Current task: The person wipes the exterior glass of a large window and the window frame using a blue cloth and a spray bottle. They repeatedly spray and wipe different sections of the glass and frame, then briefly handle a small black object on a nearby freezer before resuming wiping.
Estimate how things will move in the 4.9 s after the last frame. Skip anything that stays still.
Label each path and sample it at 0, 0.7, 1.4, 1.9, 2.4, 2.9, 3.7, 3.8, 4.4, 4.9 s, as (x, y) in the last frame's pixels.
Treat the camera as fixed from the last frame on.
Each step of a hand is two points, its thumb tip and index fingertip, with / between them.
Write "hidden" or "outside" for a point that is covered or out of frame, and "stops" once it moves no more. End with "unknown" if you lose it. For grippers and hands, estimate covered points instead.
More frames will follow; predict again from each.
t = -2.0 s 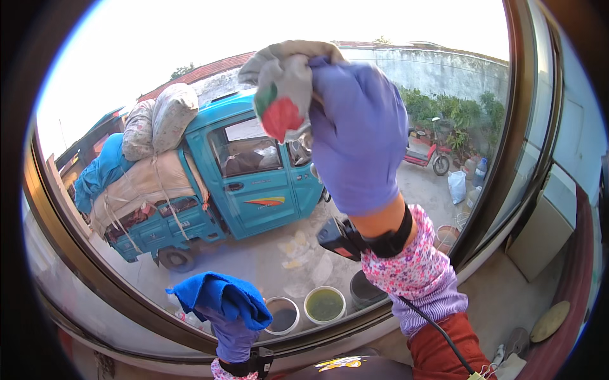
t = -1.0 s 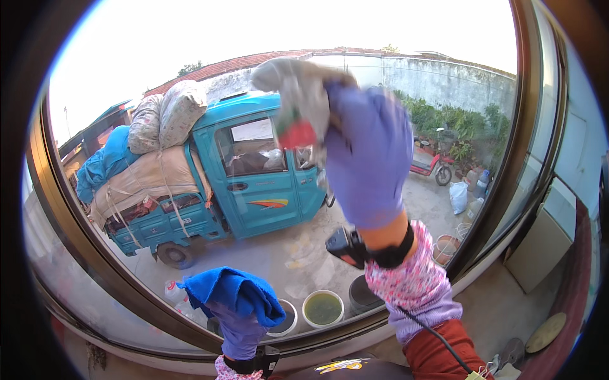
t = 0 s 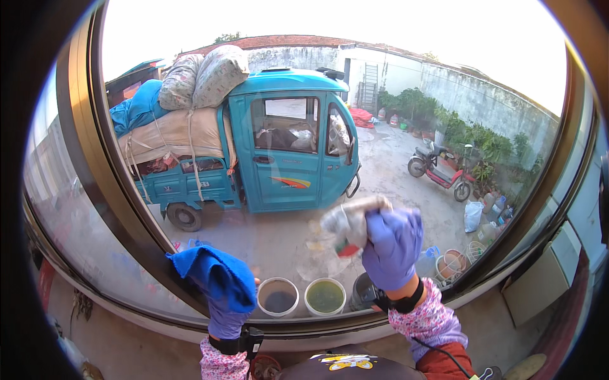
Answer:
blue cloth: (217, 273) (218, 273) (383, 161) (483, 221) (340, 66) (144, 193) (480, 202) (455, 243) (520, 58) (526, 185)
grey rag with red and green print: (348, 226) (210, 124) (391, 323) (389, 326) (388, 325) (383, 337) (424, 334) (426, 334) (439, 324) (443, 326)
left hand: (257, 287)/(238, 265) (254, 285)/(244, 278) (431, 225)/(426, 180) (494, 249)/(492, 225) (373, 128)/(341, 54) (167, 203)/(140, 185) (478, 222)/(481, 190) (454, 267)/(454, 242) (533, 60)/(534, 35) (524, 182)/(533, 162)
right hand: (364, 229)/(366, 214) (261, 147)/(255, 124) (398, 326)/(401, 321) (396, 326)/(399, 322) (396, 323)/(398, 320) (390, 337)/(388, 330) (429, 332)/(429, 331) (431, 333)/(431, 331) (445, 324)/(444, 322) (449, 327)/(449, 324)

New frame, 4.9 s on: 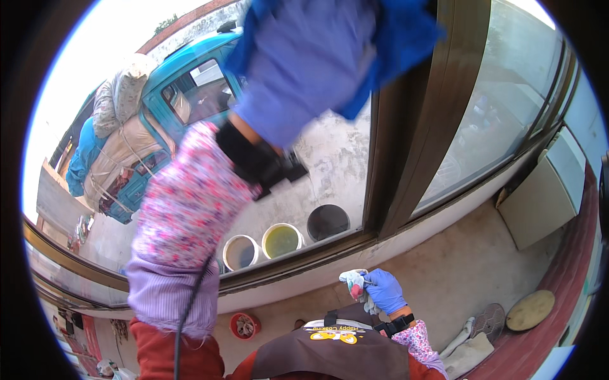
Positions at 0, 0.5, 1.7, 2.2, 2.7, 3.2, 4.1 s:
blue cloth: (376, 47) (363, 207) (125, 251) (191, 287) (223, 264) (145, 269) (127, 186)
grey rag with red and green print: (356, 284) (377, 299) (310, 298) (305, 306) (342, 305) (328, 298) (342, 300)
left hand: (367, 45)/outside (355, 217)/(363, 205) (138, 245)/(119, 248) (186, 271)/(180, 276) (216, 254)/(219, 255) (149, 270)/(144, 275) (149, 175)/(120, 184)
right hand: (364, 286)/(365, 282) (386, 300)/(387, 297) (314, 294)/(315, 291) (312, 305)/(312, 301) (349, 303)/(350, 301) (333, 296)/(337, 293) (348, 300)/(347, 296)

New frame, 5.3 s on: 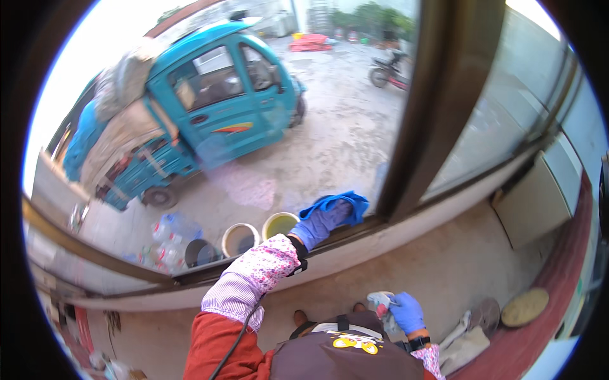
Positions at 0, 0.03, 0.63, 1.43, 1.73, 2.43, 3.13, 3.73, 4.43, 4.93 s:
blue cloth: (341, 205) (334, 205) (168, 205) (260, 230) (256, 186) (373, 73) (376, 149) (356, 138) (488, 99) (468, 103)
grey rag with red and green print: (381, 305) (381, 305) (342, 299) (361, 297) (398, 288) (414, 285) (439, 271) (458, 259) (488, 252) (486, 234)
left hand: (335, 221)/(348, 209) (331, 222)/(344, 210) (191, 211)/(153, 208) (254, 218)/(266, 224) (265, 163)/(269, 166) (381, 99)/(375, 71) (374, 146)/(367, 125) (406, 131)/(398, 106) (494, 107)/(495, 92) (490, 128)/(487, 120)
right hand: (389, 304)/(390, 302) (389, 305)/(390, 303) (348, 296)/(350, 293) (367, 297)/(367, 295) (405, 287)/(404, 285) (422, 288)/(419, 285) (454, 288)/(454, 289) (463, 263)/(461, 263) (492, 252)/(489, 253) (490, 232)/(487, 232)

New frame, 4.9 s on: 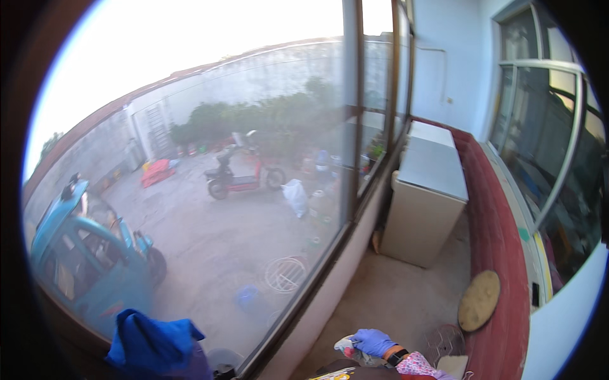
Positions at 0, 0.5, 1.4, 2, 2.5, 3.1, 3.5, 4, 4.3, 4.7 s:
blue cloth: (152, 342) (182, 357) (198, 240) (338, 142) (324, 124) (78, 237) (74, 302) (197, 22) (311, 29) (343, 140)
grey rag with red and green print: (348, 349) (310, 345) (342, 309) (371, 304) (369, 304) (350, 323) (355, 323) (370, 287) (376, 280) (394, 277)
left hand: (215, 325)/(203, 322) (204, 342)/(203, 348) (189, 256)/(183, 207) (341, 157)/(334, 138) (334, 143)/(329, 123) (115, 244)/(78, 232) (97, 291)/(69, 294) (209, 53)/(210, 18) (326, 47)/(316, 37) (336, 155)/(340, 140)
right hand: (351, 345)/(350, 343) (309, 340)/(310, 338) (345, 305)/(344, 305) (373, 299)/(371, 299) (370, 298)/(369, 298) (353, 318)/(351, 316) (358, 318)/(355, 317) (373, 284)/(371, 284) (379, 276)/(377, 276) (395, 273)/(394, 274)

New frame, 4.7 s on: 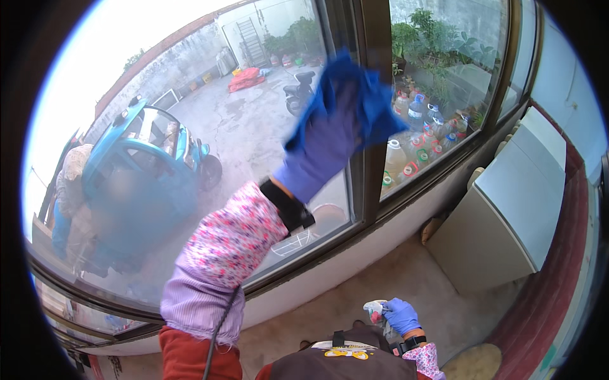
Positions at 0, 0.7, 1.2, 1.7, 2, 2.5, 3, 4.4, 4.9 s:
blue cloth: (354, 100) (342, 207) (139, 234) (107, 292) (165, 311) (215, 304) (313, 249) (196, 287) (98, 277)
grey rag with red and green print: (377, 313) (385, 326) (345, 321) (327, 332) (325, 341) (342, 352) (379, 343) (318, 329) (322, 332)
left hand: (335, 124)/(342, 98) (346, 218)/(349, 204) (165, 247)/(128, 233) (120, 282)/(116, 284) (169, 295)/(169, 297) (224, 303)/(219, 310) (319, 261)/(310, 257) (170, 291)/(172, 298) (110, 261)/(100, 263)
right hand: (381, 311)/(383, 309) (392, 326)/(395, 322) (351, 319)/(352, 315) (333, 330)/(335, 326) (332, 338)/(332, 334) (349, 351)/(351, 348) (385, 343)/(387, 340) (322, 327)/(326, 323) (327, 332)/(331, 328)

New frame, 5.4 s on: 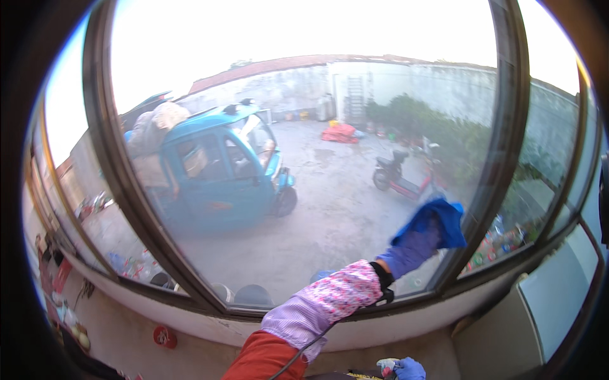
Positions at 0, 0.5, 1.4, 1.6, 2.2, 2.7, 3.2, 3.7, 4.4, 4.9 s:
blue cloth: (438, 222) (342, 103) outside outside (450, 114) (488, 198) (452, 315) outside hidden outside
grey rag with red and green print: (387, 367) (386, 359) (385, 346) (395, 340) (423, 343) (447, 376) outside outside hidden outside
left hand: (434, 246)/(439, 224) (344, 133)/(333, 111) (269, 5)/outside (355, 15)/outside (464, 112)/(466, 94) (491, 201)/(496, 184) (454, 309)/(464, 302) outside unknown
right hand: (394, 366)/(395, 366) (377, 353)/(375, 352) (390, 344)/(391, 343) (403, 338)/(402, 337) (430, 344)/(428, 344) (450, 377)/(448, 377) outside outside unknown

